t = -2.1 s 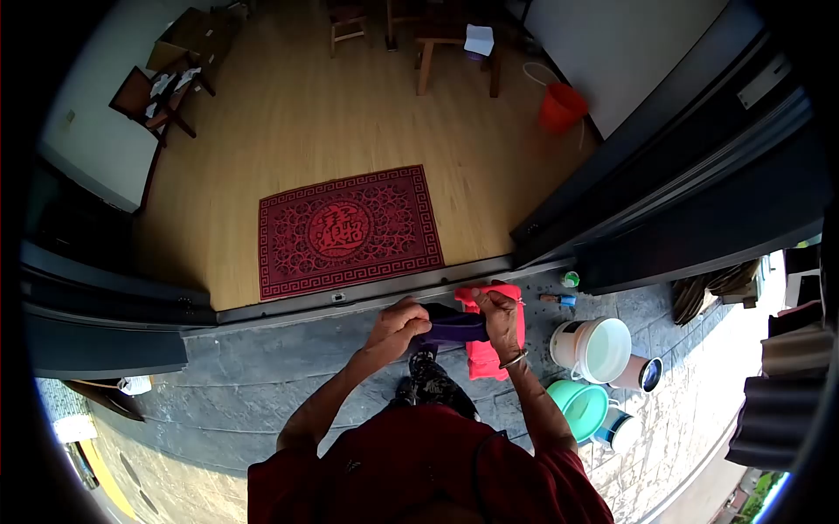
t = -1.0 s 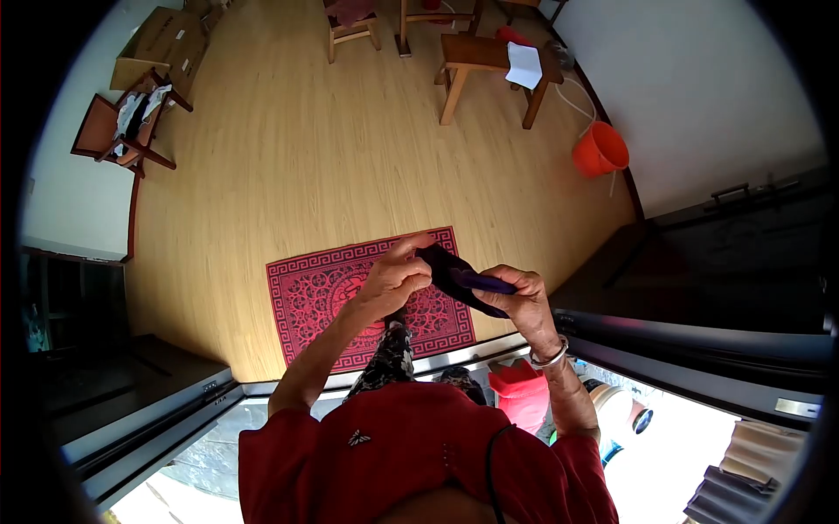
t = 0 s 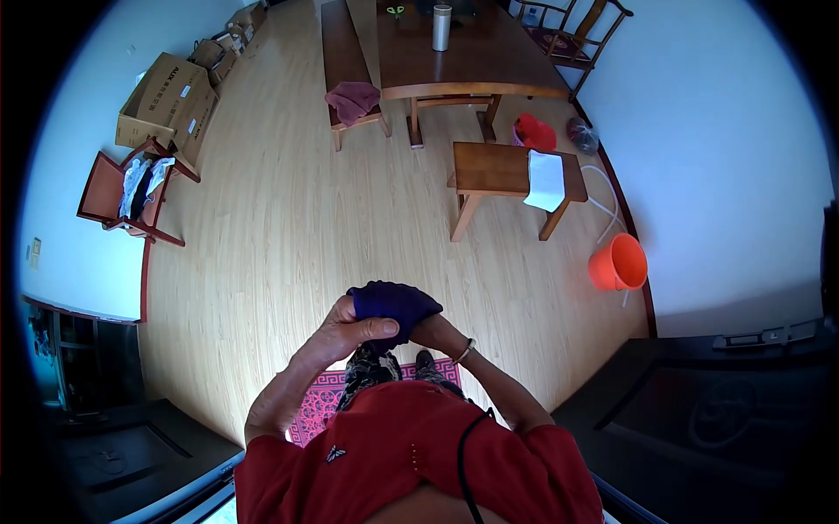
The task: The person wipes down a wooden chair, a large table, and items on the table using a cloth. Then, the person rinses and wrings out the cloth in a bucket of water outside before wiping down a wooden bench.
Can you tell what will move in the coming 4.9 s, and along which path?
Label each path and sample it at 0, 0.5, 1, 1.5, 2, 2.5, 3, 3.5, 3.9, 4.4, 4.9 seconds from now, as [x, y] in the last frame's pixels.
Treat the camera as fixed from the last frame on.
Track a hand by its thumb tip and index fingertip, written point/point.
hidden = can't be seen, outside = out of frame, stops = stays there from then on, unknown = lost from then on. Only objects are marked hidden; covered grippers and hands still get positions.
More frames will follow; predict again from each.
purple cloth: [391, 309] [432, 171] [544, 190] [640, 193] [661, 220] [686, 199] [679, 140] [638, 65] [601, 30] [571, 36] [599, 34]
left hand: [392, 331]/[399, 316] [411, 202]/[408, 198] [538, 268]/[541, 262] [576, 197]/[577, 190] [574, 162]/[568, 159] [571, 121]/[561, 113] [562, 84]/[560, 75] [541, 68]/[531, 57] stops
right hand: [386, 325]/[378, 307] [470, 181]/[467, 175] [540, 183]/[544, 179] [639, 187]/[639, 179] [658, 214]/[654, 205] [679, 192]/[675, 184] [671, 134]/[667, 128] [631, 62]/[627, 59] [595, 33]/[592, 31] [558, 33]/[556, 31] [590, 33]/[589, 32]

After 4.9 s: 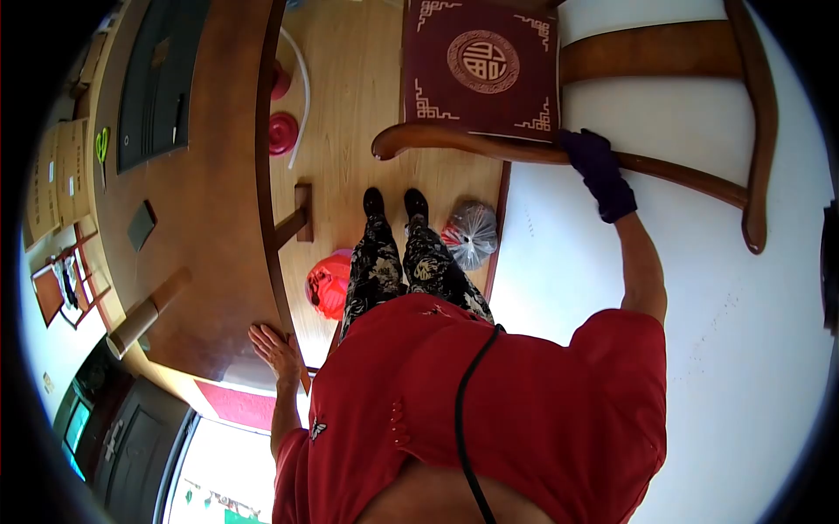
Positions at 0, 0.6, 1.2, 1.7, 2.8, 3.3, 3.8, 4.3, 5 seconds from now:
purple cloth: [599, 170] [699, 241] [722, 81] [701, 11] [583, 7] outside outside outside outside
left hand: [290, 334]/[259, 326] [275, 315]/[253, 308] [257, 267]/[230, 262] [282, 234]/[255, 226] [319, 241]/[289, 235] [329, 247]/[307, 242] [328, 230]/[311, 234] [334, 206]/[319, 198] [352, 227]/[338, 222]
right hand: [573, 143]/[575, 135] [691, 214]/[696, 209] [730, 79]/[734, 78] [720, 18]/[723, 18] outside outside outside outside [471, 0]/outside

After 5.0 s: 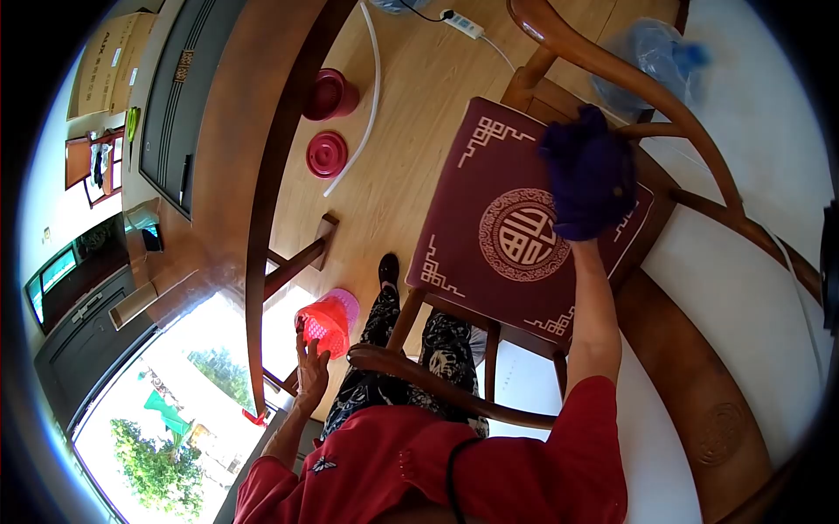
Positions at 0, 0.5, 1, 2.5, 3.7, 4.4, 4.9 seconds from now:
purple cloth: [589, 170] [552, 163] [631, 229] [559, 277] [538, 250] [474, 149] [628, 200]
maroon patterned seat cushion: [524, 234] [524, 234] [537, 219] [540, 225] [535, 222] [518, 235] [523, 232]
left hand: [324, 353]/[315, 338] [424, 253]/[408, 216] [466, 254]/[466, 208] [475, 252]/[473, 211] [435, 255]/[422, 225] [421, 260]/[412, 248] [421, 257]/[410, 243]
right hand: [558, 161]/[566, 143] [527, 166]/[531, 141] [615, 231]/[628, 215] [541, 294]/[548, 279] [523, 249]/[557, 238] [483, 140]/[478, 111] [651, 204]/[671, 202]

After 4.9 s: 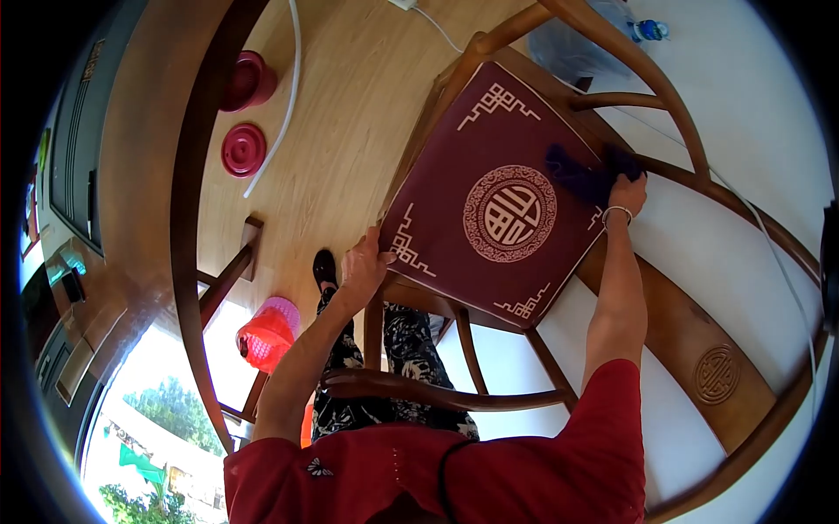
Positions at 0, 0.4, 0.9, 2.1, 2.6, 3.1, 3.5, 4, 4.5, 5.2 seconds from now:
purple cloth: [596, 170] [558, 131] [574, 145] [406, 258] [435, 286] [481, 301] [251, 419] [146, 484] [140, 418] [127, 346]
maroon patterned seat cushion: [510, 214] [518, 208] [522, 207] [482, 239] stops
left hand: [390, 254]/[376, 240] [391, 252]/[376, 240] [390, 253]/[375, 241] [400, 241]/[400, 237] [388, 238]/[390, 234] [373, 272]/[370, 262] [242, 441]/[222, 376] [148, 494]/[139, 498] [142, 419]/[125, 420] [130, 333]/[108, 313]
right hand: [621, 174]/[639, 171] [559, 117]/[558, 91] [592, 141]/[580, 122] [411, 287]/[392, 267] [448, 298]/[433, 282] [483, 306]/[472, 285] [266, 448]/[210, 374] [136, 464]/[125, 456] [130, 381]/[108, 352] [71, 280]/[67, 263]

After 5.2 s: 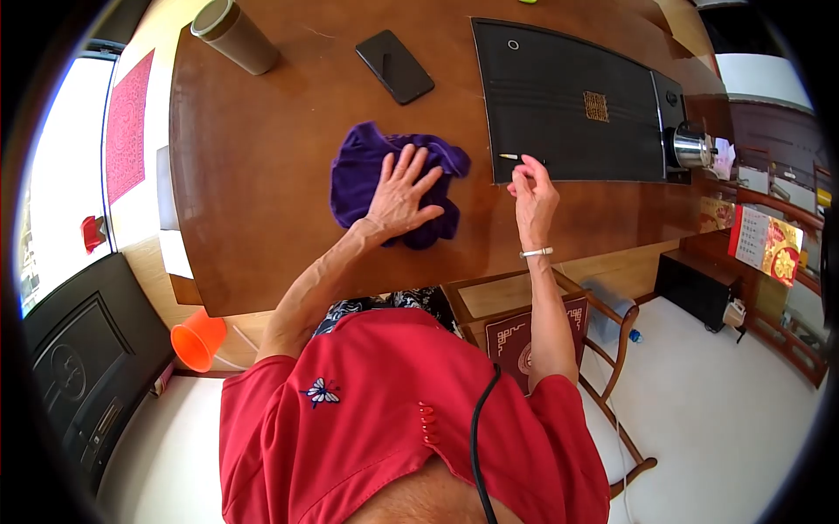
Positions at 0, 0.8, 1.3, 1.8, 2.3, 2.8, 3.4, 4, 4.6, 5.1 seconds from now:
purple cloth: [393, 186] [286, 230] [350, 200] [230, 173] [391, 164] [196, 248] [360, 242] [203, 135] [219, 105] [225, 253]
black smartphone: [395, 67] [395, 67] [385, 64] [388, 80] [449, 139] [406, 214] [391, 254] [361, 251] [318, 237] [272, 214]
left hand: [439, 209]/[438, 169] [246, 199]/[222, 200] [389, 226]/[389, 185] [240, 154]/[218, 143] [441, 192]/[434, 160] [200, 234]/[183, 225] [391, 274]/[391, 242] [208, 110]/[191, 102] [235, 98]/[235, 77] [241, 252]/[226, 231]
right hand: [521, 172]/[525, 158] [398, 95]/[429, 52] [383, 94]/[398, 39] [395, 81]/[383, 77] [465, 156]/[435, 140] [419, 235]/[395, 211] [402, 287]/[384, 250] [363, 288]/[358, 242] [316, 272]/[321, 215] [269, 242]/[280, 191]

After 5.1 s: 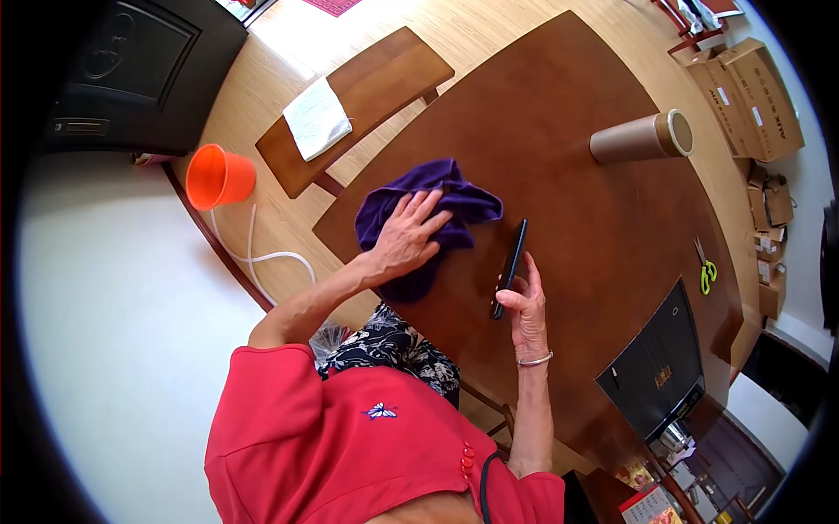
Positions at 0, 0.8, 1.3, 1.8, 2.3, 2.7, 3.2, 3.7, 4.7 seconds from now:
purple cloth: [419, 223] [397, 178] [360, 225] [434, 150] [514, 144] [536, 80] [610, 84] [654, 206] [627, 180]
black smartphone: [510, 269] [481, 246] [481, 245] [492, 262] stops
beige thermos flask: [641, 138] [641, 138] [641, 138] [641, 138] [641, 138] [644, 141] [653, 292] [652, 302] [647, 307]
left hand: [433, 242]/[448, 213] [410, 176]/[414, 148] [374, 221]/[368, 197] [473, 137]/[462, 109] [550, 184]/[553, 147] [571, 85]/[562, 59] [640, 111]/[644, 90] [659, 234]/[668, 226] [640, 218]/[652, 206]
right hand: [501, 297]/[524, 256] [474, 283]/[509, 235] [470, 282]/[505, 234] [494, 281]/[541, 237] [634, 150]/[691, 148] [633, 139]/[659, 136] [636, 282]/[673, 273] [641, 297]/[672, 293] [636, 301]/[662, 294]

